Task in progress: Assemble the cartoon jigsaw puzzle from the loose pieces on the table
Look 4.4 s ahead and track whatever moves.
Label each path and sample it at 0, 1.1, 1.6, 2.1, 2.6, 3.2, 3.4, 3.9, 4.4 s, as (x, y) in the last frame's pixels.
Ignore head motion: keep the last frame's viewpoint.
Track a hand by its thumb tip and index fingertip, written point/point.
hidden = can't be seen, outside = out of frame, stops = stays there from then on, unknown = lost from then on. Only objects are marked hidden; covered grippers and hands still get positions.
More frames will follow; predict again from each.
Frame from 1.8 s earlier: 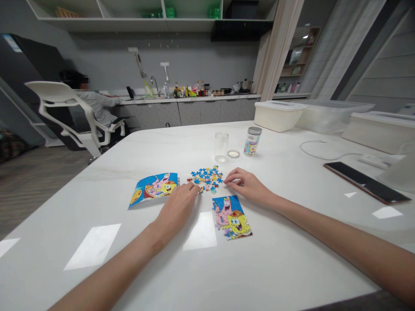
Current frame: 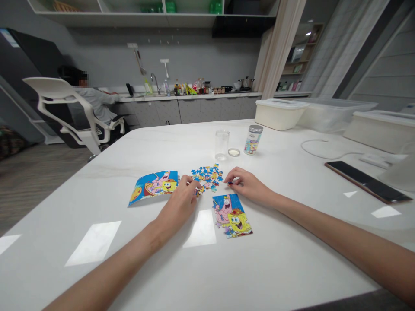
left hand: (191, 195)/(201, 191) (193, 194)/(201, 194) (199, 194)/(203, 194) (200, 195)/(205, 196) (197, 195)/(204, 197) (201, 198)/(206, 200) (202, 198)/(204, 200) (199, 195)/(201, 198) (198, 196)/(201, 197)

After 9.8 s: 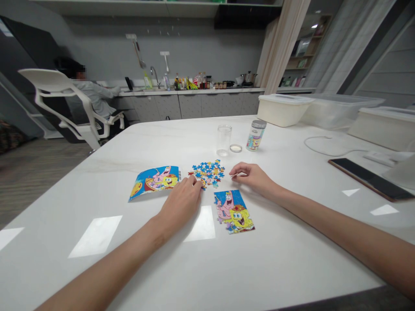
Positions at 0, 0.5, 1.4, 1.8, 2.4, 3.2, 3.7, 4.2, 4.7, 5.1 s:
blue and red puzzle piece: (233, 176) (232, 175) (227, 182) (223, 193) (214, 193) (211, 195) (213, 218) (209, 218) (220, 210) (238, 174)
left hand: (198, 190)/(201, 190) (198, 191)/(201, 191) (210, 194)/(216, 190) (219, 196)/(222, 195) (212, 191)/(209, 193) (208, 196)/(209, 199) (208, 217)/(207, 220) (208, 223)/(202, 222) (223, 210)/(212, 200) (202, 217)/(192, 227)
right hand: (232, 179)/(231, 176) (230, 176)/(230, 175) (227, 184)/(229, 178) (225, 198)/(223, 190) (227, 186)/(228, 185) (227, 189)/(228, 188) (228, 189)/(227, 188) (228, 189)/(228, 189) (222, 208)/(222, 211) (237, 171)/(237, 175)

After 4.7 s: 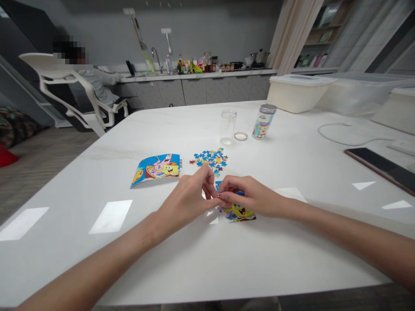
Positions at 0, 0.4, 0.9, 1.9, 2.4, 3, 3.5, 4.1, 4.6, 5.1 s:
blue and red puzzle piece: (219, 200) (240, 162) (242, 166) stops
multicolored puzzle piece: (205, 174) (205, 174) (205, 174) (205, 174) (205, 173) (202, 183) stops
yellow and pink puzzle piece: hidden hidden hidden (212, 160) (236, 160) hidden hidden (244, 161) stops
pink patterned puzzle piece: hidden hidden hidden hidden hidden hidden (211, 178) (219, 204) (224, 211) (224, 217)
left hand: (223, 200)/(212, 189) (201, 205)/(192, 214) (200, 205)/(192, 216) (204, 192)/(195, 202) (203, 189)/(203, 177) (203, 189)/(199, 173) (204, 188)/(200, 175) (210, 207)/(206, 206) (213, 217)/(219, 222) (215, 218)/(208, 227)
right hand: (221, 198)/(222, 200) (239, 160)/(240, 164) (243, 164)/(242, 165) (213, 163)/(214, 164) (244, 162)/(242, 166) (231, 171)/(226, 172) (211, 178)/(210, 174) (226, 202)/(224, 205) (227, 206)/(224, 208) (239, 211)/(241, 217)

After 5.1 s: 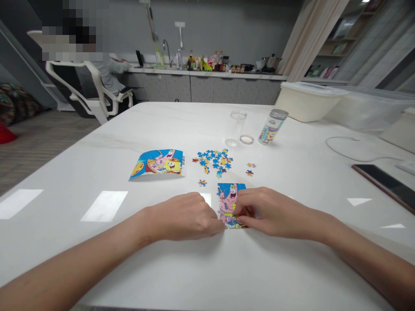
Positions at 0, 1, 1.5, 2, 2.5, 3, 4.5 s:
left hand: (215, 222)/(206, 231) (219, 225)/(210, 226) (219, 224)/(212, 226) (218, 226)/(206, 228) (217, 230)/(207, 232) (217, 230)/(210, 233) (195, 189)/(196, 187)
right hand: (241, 217)/(243, 224) (240, 217)/(248, 223) (241, 217)/(246, 223) (242, 216)/(249, 223) (241, 217)/(249, 222) (242, 217)/(246, 223) (254, 177)/(253, 173)

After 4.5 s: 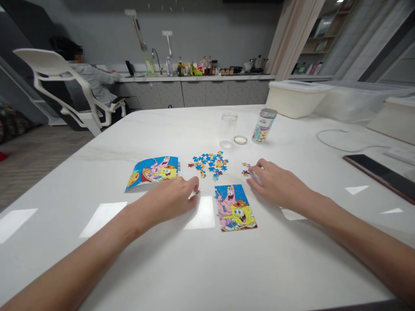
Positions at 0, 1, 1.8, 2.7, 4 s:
dark red puzzle piece: (191, 165) (191, 165) (191, 165) (190, 164) (208, 221)
mostly blue puzzle piece: hidden hidden (201, 165) (194, 175) (194, 175)
left hand: (192, 194)/(193, 192) (190, 186)/(190, 185) (194, 178)/(194, 166) (185, 180)/(186, 182) (208, 218)/(210, 222)
right hand: (250, 177)/(249, 173) (247, 181)/(244, 178) (260, 167)/(252, 165) (254, 167)/(250, 168) (236, 194)/(233, 195)

